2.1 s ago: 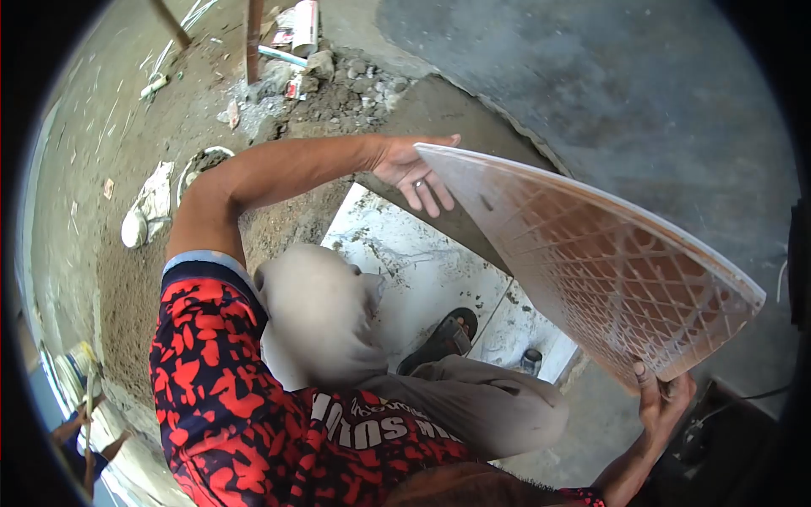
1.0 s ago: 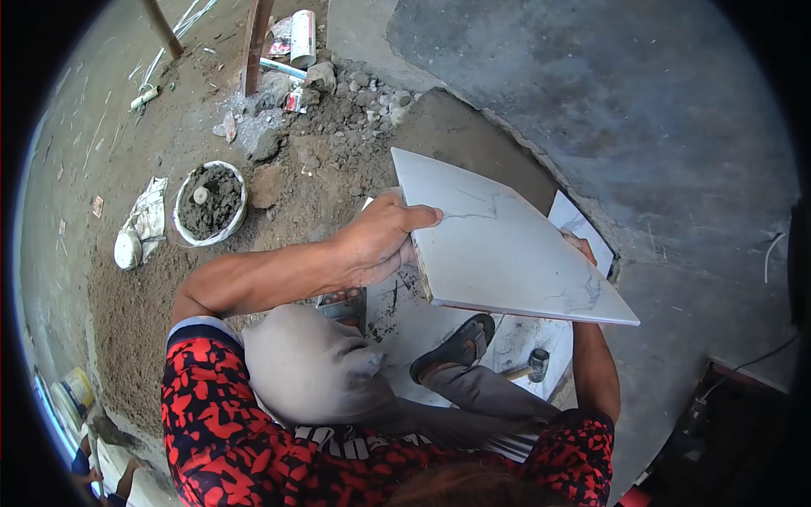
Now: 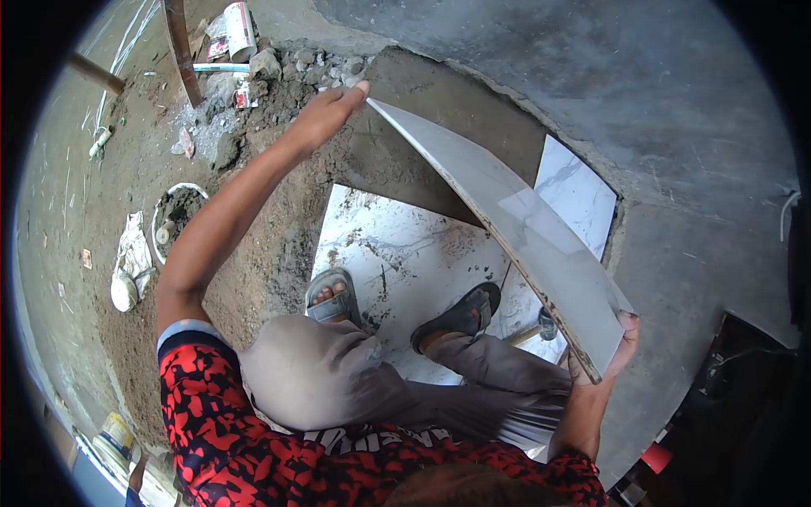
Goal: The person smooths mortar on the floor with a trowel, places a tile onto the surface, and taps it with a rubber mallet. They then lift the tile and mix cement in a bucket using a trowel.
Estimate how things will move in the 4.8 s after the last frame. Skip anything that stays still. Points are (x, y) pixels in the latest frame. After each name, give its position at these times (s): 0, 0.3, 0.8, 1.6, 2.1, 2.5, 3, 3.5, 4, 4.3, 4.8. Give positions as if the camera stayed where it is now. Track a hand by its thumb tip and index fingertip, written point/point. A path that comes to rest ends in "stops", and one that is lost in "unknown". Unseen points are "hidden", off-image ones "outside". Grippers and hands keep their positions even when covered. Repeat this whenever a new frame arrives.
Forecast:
large white marble-pattern tile: (520, 222) (516, 251) (513, 237) (444, 157) (450, 147) stops
rubber mallet with wooden handle: (537, 330) (537, 330) (537, 330) (537, 330) (537, 330) (537, 330) (537, 330) (537, 330) (537, 330) (548, 318) (521, 294)
left hand: (372, 88)/(362, 110) (421, 109)/(390, 126) (375, 134)/(368, 154) (328, 134)/(322, 147) (340, 123)/(336, 139) (353, 120)/(338, 131) (353, 124)/(334, 134) (350, 155)/(338, 144) (339, 189)/(337, 167) (336, 185)/(331, 171) (339, 181)/(330, 174)
right hand: (625, 317)/(607, 279) (614, 329)/(602, 288) (622, 332)/(605, 297) (524, 195)/(521, 194) (526, 185)/(525, 187) (534, 184)/(532, 186) (530, 187)/(531, 189) (514, 223)/(527, 209) (515, 349)/(520, 337) (508, 341)/(508, 331) (496, 330)/(499, 325)

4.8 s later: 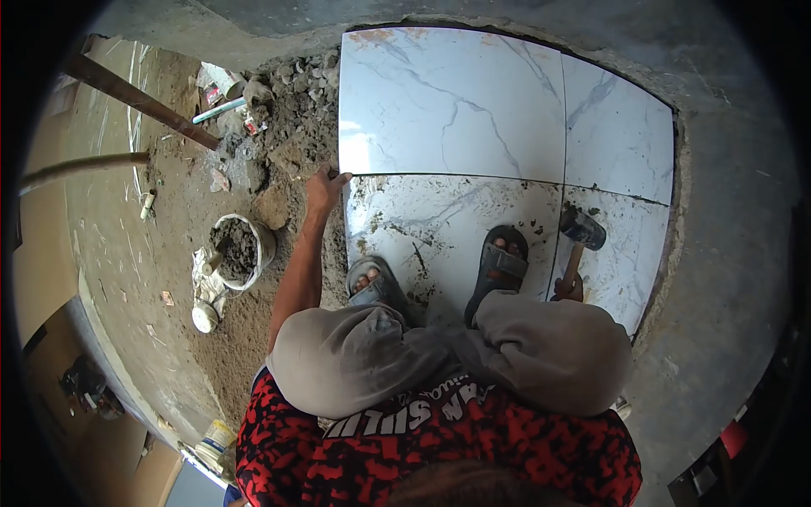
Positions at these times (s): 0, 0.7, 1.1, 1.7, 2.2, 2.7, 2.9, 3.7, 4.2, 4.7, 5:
large white marble-pattern tile: (454, 101) (456, 103) (459, 102) (452, 100) (438, 98) (450, 97) (450, 98) (439, 103) (432, 107) (442, 101) (451, 100)
rubber mallet with wooden handle: (578, 247) (570, 209) (605, 170) (576, 167) (565, 159) (581, 112) (583, 114) (555, 143) (564, 269) stops
left hand: (348, 174)/(339, 170) (348, 175)/(339, 170) (347, 174)/(339, 169) (347, 175)/(340, 167) (347, 174)/(340, 165) (347, 172)/(342, 163) (346, 172)/(341, 164) (340, 169)/(342, 164) (344, 169)/(340, 170) (342, 154)/(337, 163) (340, 146)/(336, 153)
right hand: (552, 295)/(558, 287) (564, 247)/(574, 238) (587, 215)/(607, 198) (566, 210)/(583, 190) (555, 194)/(572, 172) (574, 147)/(590, 134) (570, 151)/(589, 138) (553, 181)/(564, 170) (559, 268)/(553, 273) (554, 238)/(558, 243) (555, 180)/(561, 171)

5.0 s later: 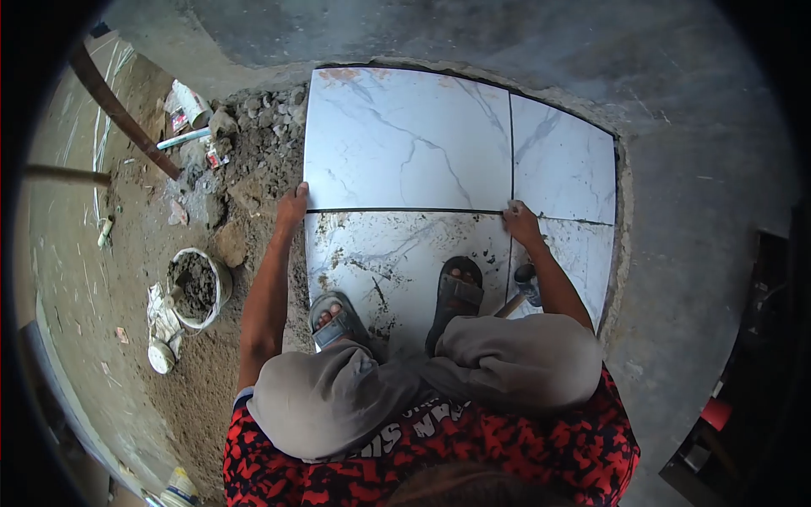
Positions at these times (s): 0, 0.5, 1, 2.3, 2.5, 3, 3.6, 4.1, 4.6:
left hand: (303, 183)/(298, 190) (302, 182)/(298, 191) (299, 180)/(296, 189) (312, 207)/(301, 204) stops
right hand: (505, 212)/(511, 203) (508, 208)/(514, 199) (510, 200)/(512, 199) (512, 208)/(513, 206) (512, 203)/(513, 204) (514, 198)/(516, 202) (510, 206)/(513, 204) (497, 205)/(509, 189) (452, 154)/(471, 129)

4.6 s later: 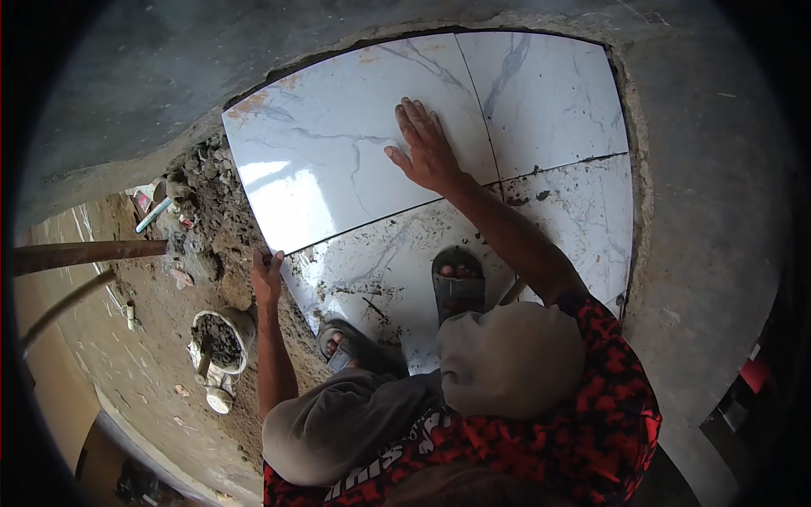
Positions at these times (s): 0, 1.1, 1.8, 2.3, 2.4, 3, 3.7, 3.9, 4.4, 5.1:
rubber mallet with wooden handle: (513, 290) (513, 290) (706, 237) (637, 186) (651, 190) (635, 182) (606, 160) (618, 147) (613, 134) (632, 168)
left hand: (280, 253)/(272, 258) (281, 241)/(270, 227) (500, 198)/(510, 182) (496, 200)/(504, 183) (496, 197)/(505, 181) (485, 183)/(497, 162) (491, 181)/(501, 162) (489, 186)/(500, 166) (494, 190)/(499, 164) (500, 201)/(509, 179)
right hand: (393, 150)/(404, 111) (534, 279)/(549, 274) (669, 213)/(679, 214) (602, 159)/(608, 160) (614, 159)/(615, 158) (594, 154)/(591, 152) (565, 141)/(567, 142) (567, 120)/(567, 119) (562, 110)/(564, 108) (605, 149)/(605, 150)

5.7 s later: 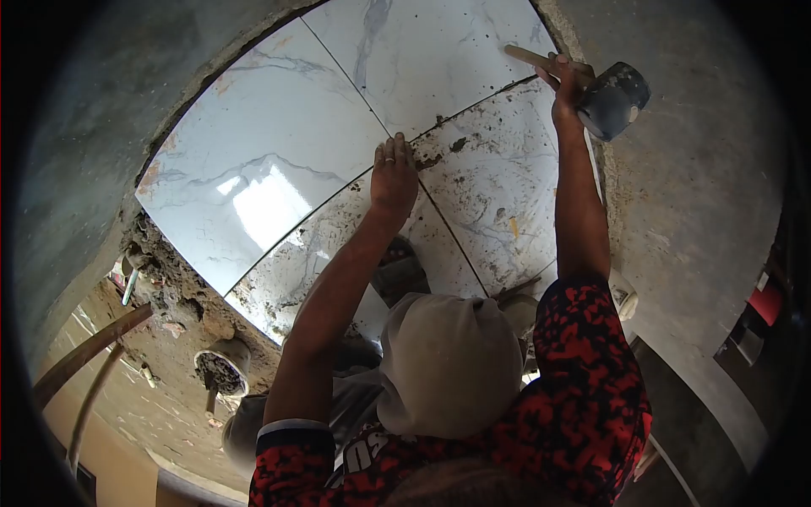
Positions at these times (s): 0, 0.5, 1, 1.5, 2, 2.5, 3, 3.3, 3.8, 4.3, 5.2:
rubber mallet with wooden handle: (583, 85) (524, 99) (462, 105) (456, 128) (463, 123) (503, 107) (502, 95) (443, 70) (501, 122) (516, 209) (504, 205)
left hand: (409, 168)/(404, 142) (409, 171)/(405, 143) (411, 175)/(406, 148) (413, 181)/(405, 153) (414, 175)/(407, 149) (413, 176)/(407, 151) (413, 177)/(407, 152) (409, 181)/(404, 152) (380, 219)/(387, 185) (211, 282)/(207, 267) (217, 291)/(216, 283)
right hand: (551, 61)/(557, 60) (475, 81)/(477, 79) (432, 91)/(433, 88) (425, 115)/(426, 112) (428, 112)/(429, 108) (434, 98)/(433, 97) (445, 76)/(446, 76) (405, 57)/(410, 56) (469, 108)/(478, 117) (508, 201)/(523, 207) (510, 201)/(505, 208)

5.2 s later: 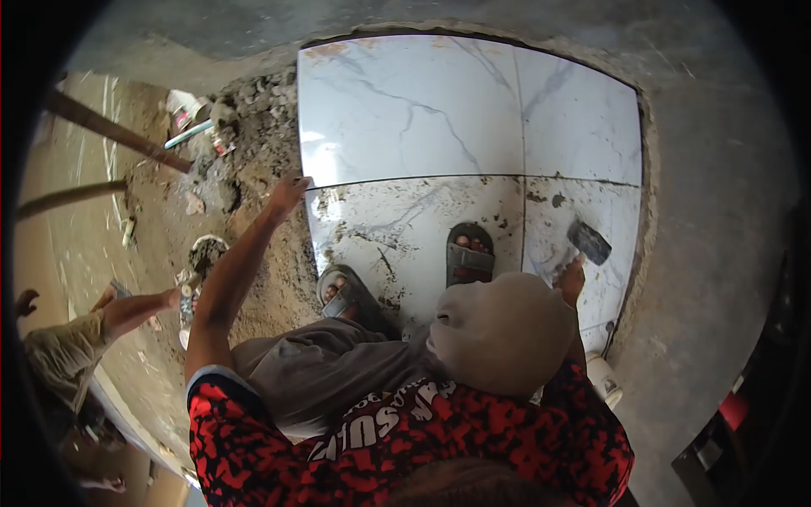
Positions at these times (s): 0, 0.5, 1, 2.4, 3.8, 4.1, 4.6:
large white marble-pattern tile: (412, 108) (412, 108) (412, 108) (412, 107) (447, 40) (415, 46) (419, 129)
rubber mallet with wooden handle: (580, 251) (563, 266) stops
left hand: (308, 178)/(306, 175) (300, 172)/(300, 177) (312, 188)/(305, 188) (306, 164)/(306, 176) (246, 57)/(252, 53) (250, 61)/(249, 63) (274, 91)/(280, 112)
right hand: (576, 257)/(567, 263) (528, 214)/(533, 208) (504, 185)/(515, 171) (516, 182)/(522, 171) (561, 65)/(564, 64) (561, 68)/(564, 62) (552, 99)/(545, 104)

